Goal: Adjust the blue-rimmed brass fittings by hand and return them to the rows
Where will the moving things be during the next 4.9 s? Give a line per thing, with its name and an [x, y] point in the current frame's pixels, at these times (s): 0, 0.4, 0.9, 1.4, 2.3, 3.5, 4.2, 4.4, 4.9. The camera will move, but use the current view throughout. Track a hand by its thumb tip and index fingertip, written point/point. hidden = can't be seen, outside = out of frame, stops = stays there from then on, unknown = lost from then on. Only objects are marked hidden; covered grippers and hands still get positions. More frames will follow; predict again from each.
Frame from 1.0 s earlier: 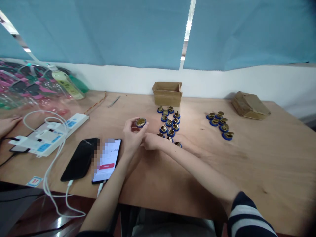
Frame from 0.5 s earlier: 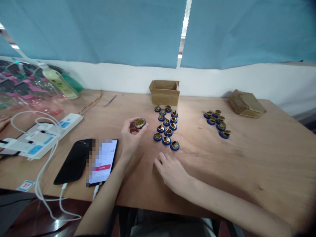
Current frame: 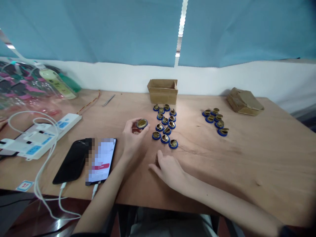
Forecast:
blue-rimmed brass fitting: [142, 124] [146, 126] [159, 135] [173, 151] [178, 159] [179, 164] [179, 165] [178, 162] [177, 163]
left hand: [149, 125]/[142, 119] [152, 128]/[146, 121] [164, 138]/[159, 129] [179, 160]/[176, 144] [175, 161]/[180, 152] [178, 168]/[179, 163] [177, 172]/[179, 164] [176, 166]/[178, 158] [175, 163]/[177, 159]
right hand: [152, 166]/[158, 161] [152, 169]/[158, 162] [161, 172]/[166, 172] [190, 146]/[190, 157] [175, 164]/[183, 165] [176, 169]/[183, 175] [175, 172]/[180, 177] [176, 170]/[179, 168] [182, 164]/[186, 162]

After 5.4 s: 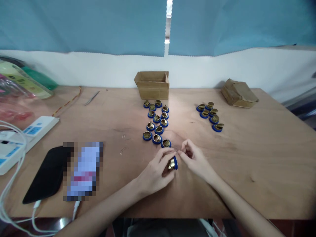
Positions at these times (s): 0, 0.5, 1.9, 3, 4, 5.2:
blue-rimmed brass fitting: [172, 163] [162, 157] [157, 150] stops
blue-rimmed brass fitting: [217, 127] [217, 127] [207, 131] [127, 131] [126, 131] [162, 145]
left hand: [171, 168]/[179, 153] [161, 161]/[165, 155] [158, 155]/[153, 153] [131, 128]/[126, 116] [140, 129]/[131, 120] [169, 152]/[164, 140]
right hand: [178, 151]/[184, 152] [180, 150]/[184, 151] [205, 132]/[208, 127] [144, 161]/[143, 153] [140, 179]/[144, 169] [172, 176]/[177, 172]

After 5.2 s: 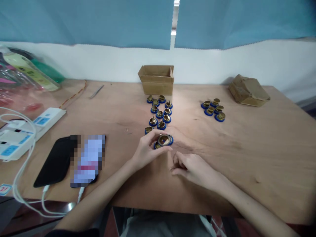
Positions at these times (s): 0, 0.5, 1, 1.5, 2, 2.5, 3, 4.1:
blue-rimmed brass fitting: [163, 140] [162, 141] [166, 147] [165, 151] [168, 148] [169, 152] [171, 157] [171, 157]
left hand: [171, 147]/[167, 136] [169, 150]/[165, 136] [173, 160]/[165, 136] [174, 162]/[168, 140] [174, 163]/[169, 136] [176, 168]/[170, 140] [179, 173]/[174, 150] [176, 162]/[179, 149]
right hand: [173, 171]/[178, 168] [175, 165]/[176, 169] [178, 154]/[176, 154] [180, 154]/[177, 152] [181, 155]/[178, 151] [182, 158]/[182, 160] [178, 155]/[181, 163] [177, 160]/[178, 166]

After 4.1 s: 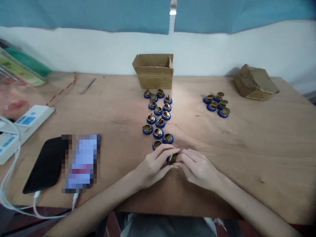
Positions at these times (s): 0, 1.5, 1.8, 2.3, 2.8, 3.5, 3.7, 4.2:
blue-rimmed brass fitting: [172, 159] [176, 162] [177, 161] [175, 157] [190, 136] stops
blue-rimmed brass fitting: [224, 112] [224, 112] [224, 112] [224, 112] [224, 112] [225, 112] [225, 112] [209, 130]
left hand: [177, 164]/[180, 151] [175, 169]/[178, 155] [180, 173]/[180, 158] [172, 161]/[177, 149] [181, 168]/[181, 161] [182, 168]/[182, 164] [181, 166]/[180, 162] [173, 158]/[179, 144]
right hand: [178, 161]/[180, 167] [178, 160]/[179, 158] [190, 147]/[191, 147] [177, 161]/[179, 167] [196, 135]/[196, 140] [230, 115]/[229, 110] [225, 113]/[226, 112] [213, 128]/[214, 132]

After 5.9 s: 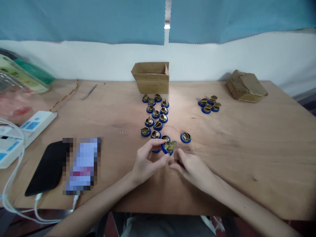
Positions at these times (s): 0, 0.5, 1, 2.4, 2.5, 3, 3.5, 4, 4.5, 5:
blue-rimmed brass fitting: [168, 147] [168, 148] [166, 149] [170, 162] [171, 164] [171, 167] [174, 164] [175, 166] [174, 165] [167, 162]
left hand: [167, 155]/[165, 143] [166, 155]/[165, 143] [167, 156]/[164, 142] [170, 167]/[173, 156] [170, 168]/[174, 158] [169, 171]/[173, 157] [171, 176]/[176, 166] [169, 180]/[174, 166] [171, 180]/[175, 173] [168, 168]/[167, 156]
right hand: [172, 164]/[177, 163] [172, 164]/[179, 164] [177, 155]/[185, 162] [170, 168]/[179, 167] [170, 169]/[179, 168] [170, 173]/[180, 171] [168, 174]/[177, 178] [172, 175]/[177, 180] [171, 178]/[173, 178] [173, 165]/[173, 163]

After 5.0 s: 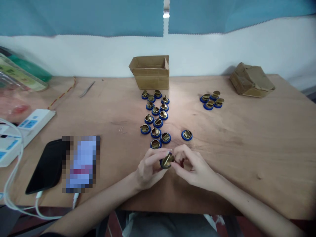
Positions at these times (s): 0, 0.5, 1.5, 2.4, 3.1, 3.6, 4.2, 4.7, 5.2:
blue-rimmed brass fitting: [187, 135] [187, 135] [186, 135] [164, 146] stops
blue-rimmed brass fitting: [167, 161] [172, 164] [166, 148] [166, 148] [166, 148] [166, 148] hidden hidden hidden
blue-rimmed brass fitting: [208, 105] [208, 105] [208, 105] [208, 105] [208, 109] [153, 136] [118, 118] [130, 122] [122, 119]
left hand: [169, 166]/[166, 155] [171, 169]/[172, 155] [162, 146]/[165, 138] [131, 123]/[123, 119] [138, 126]/[137, 132] [152, 138]/[152, 123] [113, 115]/[119, 111] [123, 117]/[127, 114] [115, 115]/[119, 111]
right hand: [173, 163]/[173, 161] [178, 158]/[182, 156] [187, 137]/[187, 133] [199, 127]/[197, 126] [206, 105]/[206, 106] [157, 126]/[164, 133] [140, 136]/[136, 133] [139, 138]/[139, 130] [137, 138]/[137, 132]

